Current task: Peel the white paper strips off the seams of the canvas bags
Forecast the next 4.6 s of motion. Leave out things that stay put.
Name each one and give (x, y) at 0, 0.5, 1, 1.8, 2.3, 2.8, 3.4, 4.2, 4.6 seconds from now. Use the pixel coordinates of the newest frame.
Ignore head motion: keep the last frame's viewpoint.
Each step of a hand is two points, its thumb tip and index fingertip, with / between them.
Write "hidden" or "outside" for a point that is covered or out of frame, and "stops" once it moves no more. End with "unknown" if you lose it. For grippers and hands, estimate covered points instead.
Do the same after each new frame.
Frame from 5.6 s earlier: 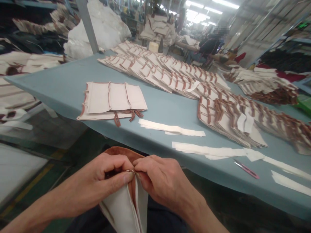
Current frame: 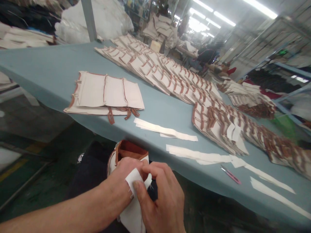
white paper strip: (136, 179) (126, 176) (139, 178) (137, 181) (138, 179) (137, 180) (136, 182) (135, 186) (137, 187)
right hand: (139, 178)/(140, 175) (128, 176)/(128, 181) (139, 181)/(140, 178) (133, 180)/(140, 185) (135, 185)/(138, 189) (135, 180)/(137, 184) (135, 182)/(137, 186) (131, 184)/(137, 186) (136, 186)/(140, 187)

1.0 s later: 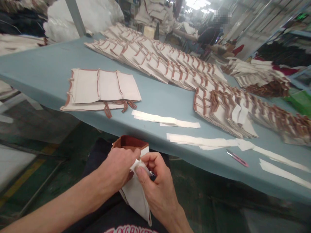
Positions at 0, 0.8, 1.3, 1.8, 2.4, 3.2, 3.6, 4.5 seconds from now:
cream canvas bag with brown lining: (129, 184) (126, 180) (124, 179) (123, 180) (123, 182) (126, 185) (125, 179) (126, 175)
white paper strip: (137, 166) (134, 168) (135, 166) (134, 168) (134, 169) (133, 173) (135, 174) (134, 191)
right hand: (137, 168)/(138, 166) (129, 167)/(138, 172) (132, 172)/(136, 175) (132, 168)/(136, 172) (132, 169)/(136, 173) (129, 172)/(136, 173) (134, 173)/(138, 174) (129, 189)/(131, 193)

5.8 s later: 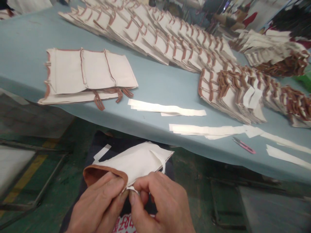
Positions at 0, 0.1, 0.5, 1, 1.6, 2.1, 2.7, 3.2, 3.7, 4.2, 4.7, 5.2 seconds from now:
cream canvas bag with brown lining: (129, 165) (129, 167) (130, 170) (125, 170) (126, 173) (134, 176) (129, 175) (126, 175) (123, 176) (124, 173) (125, 175) (124, 178)
white paper strip: (136, 190) (136, 191) (141, 196) (144, 187) (148, 198) (162, 202) (166, 201) (163, 190) (157, 187) (153, 193) (153, 175) (155, 192)
right hand: (141, 190)/(134, 201) (142, 191)/(135, 200) (145, 191)/(139, 200) (145, 182)/(142, 191) (145, 197)/(144, 204) (154, 196)/(162, 209) (170, 189)/(168, 192) (170, 179)/(165, 189) (162, 177)/(154, 187) (153, 191)/(153, 197) (152, 178)/(154, 185) (150, 184)/(152, 191)

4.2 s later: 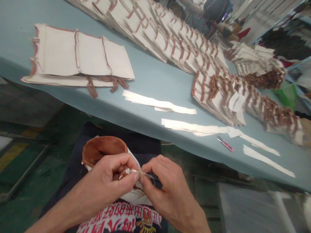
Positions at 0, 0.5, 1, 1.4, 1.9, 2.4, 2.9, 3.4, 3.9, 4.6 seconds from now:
cream canvas bag with brown lining: (113, 159) (114, 160) (113, 163) (112, 164) (114, 165) (112, 166) (112, 165) (102, 160) stops
white paper strip: (140, 177) (141, 161) (141, 175) (140, 179) (140, 182) (139, 176) (138, 177) (136, 175) stops
left hand: (140, 175)/(134, 180) (145, 171)/(140, 177) (134, 177)/(125, 193) (132, 176)/(123, 194) (133, 179)/(122, 195) (131, 177)/(121, 196) (131, 179)/(122, 197) (129, 171)/(132, 174) (129, 174)/(134, 180) (123, 171)/(119, 191)
right hand: (140, 175)/(140, 181) (140, 162)/(142, 169) (138, 168)/(140, 175) (136, 169)/(136, 179) (145, 163)/(141, 176) (135, 173)/(138, 176) (137, 172)/(139, 181) (142, 170)/(139, 180) (141, 173)/(137, 183) (139, 172)/(135, 183)

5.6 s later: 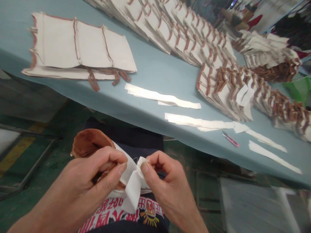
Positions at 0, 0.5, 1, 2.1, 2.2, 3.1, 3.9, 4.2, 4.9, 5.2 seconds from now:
cream canvas bag with brown lining: (109, 159) (104, 156) (104, 155) (103, 157) (103, 157) (100, 158) (97, 163) (96, 165) (101, 165) (101, 163)
white paper strip: (135, 181) (137, 200) (137, 201) (136, 191) (135, 193) (132, 197) (129, 178) (129, 177) (130, 191) (130, 191)
left hand: (124, 164)/(124, 171) (128, 170)/(131, 179) (129, 169)/(132, 181) (123, 172)/(127, 179) (123, 172)/(128, 179) (121, 169)/(120, 185) (117, 173)/(117, 189) (118, 170)/(119, 183) (116, 176)/(120, 182) (122, 174)/(126, 180)
right hand: (144, 163)/(143, 178) (144, 170)/(138, 182) (141, 169)/(135, 180) (139, 165)/(135, 176) (138, 167)/(133, 178) (134, 168)/(130, 181) (132, 170)/(129, 188) (133, 171)/(129, 188) (132, 173)/(136, 185) (132, 173)/(131, 187)

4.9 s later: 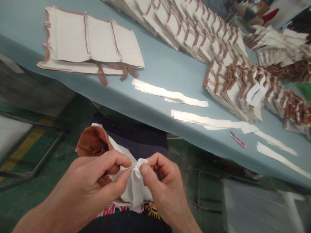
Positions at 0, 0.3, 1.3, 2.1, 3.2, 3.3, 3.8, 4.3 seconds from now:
cream canvas bag with brown lining: (111, 155) (111, 154) (111, 161) (110, 162) (111, 163) (112, 161) (112, 162) (113, 168)
white paper strip: (138, 181) (138, 181) (134, 184) (134, 185) (132, 188) (132, 187) (131, 188) (133, 195)
left hand: (125, 166)/(129, 173) (131, 165)/(134, 171) (129, 163)/(128, 178) (129, 165)/(124, 180) (124, 170)/(118, 183) (122, 169)/(118, 182) (121, 170)/(116, 183) (132, 176)/(118, 182)
right hand: (140, 164)/(144, 177) (140, 165)/(138, 177) (139, 163)/(134, 175) (137, 164)/(132, 174) (131, 174)/(134, 187) (133, 174)/(134, 187) (128, 178)/(139, 188) (131, 178)/(141, 184)

